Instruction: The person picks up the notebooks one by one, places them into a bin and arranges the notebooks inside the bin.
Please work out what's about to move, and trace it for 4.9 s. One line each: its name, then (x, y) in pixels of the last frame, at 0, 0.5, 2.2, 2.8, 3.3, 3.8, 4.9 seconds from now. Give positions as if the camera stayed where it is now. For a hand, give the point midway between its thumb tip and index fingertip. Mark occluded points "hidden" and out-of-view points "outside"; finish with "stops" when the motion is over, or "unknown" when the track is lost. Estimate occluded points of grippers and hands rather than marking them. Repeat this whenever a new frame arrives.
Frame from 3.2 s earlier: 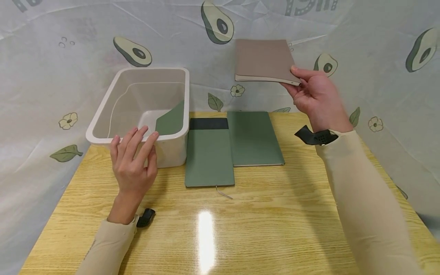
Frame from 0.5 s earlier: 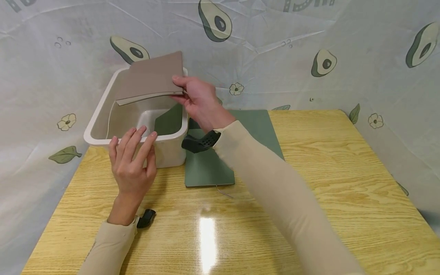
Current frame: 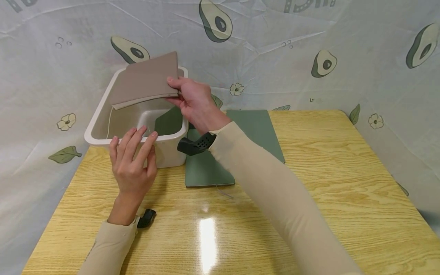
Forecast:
brown notebook: (147, 80) (150, 86) (163, 120) stops
right hand: (163, 78) (165, 83) (166, 110) (164, 91) (172, 80) (174, 78) (195, 116)

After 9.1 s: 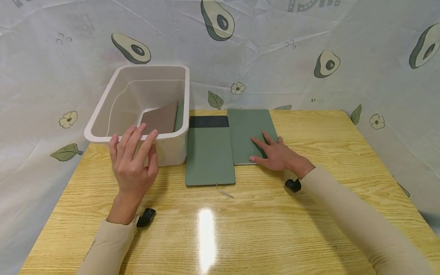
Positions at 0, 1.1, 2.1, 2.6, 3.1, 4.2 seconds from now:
right hand: (247, 147) (261, 131) (277, 136) (277, 139) stops

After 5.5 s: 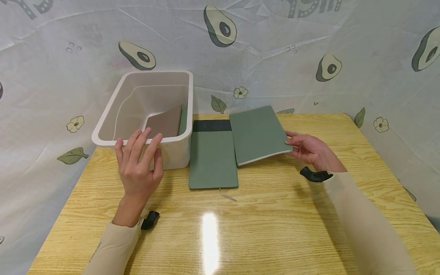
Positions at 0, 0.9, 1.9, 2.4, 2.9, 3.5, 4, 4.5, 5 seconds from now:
plain green softcover notebook: (259, 134) (261, 126) (263, 102) (262, 87) (259, 75) (258, 67) (258, 59) (256, 59) hidden
right hand: (280, 136) (280, 127) (287, 105) (290, 91) (289, 79) (289, 71) (291, 65) (291, 65) unknown

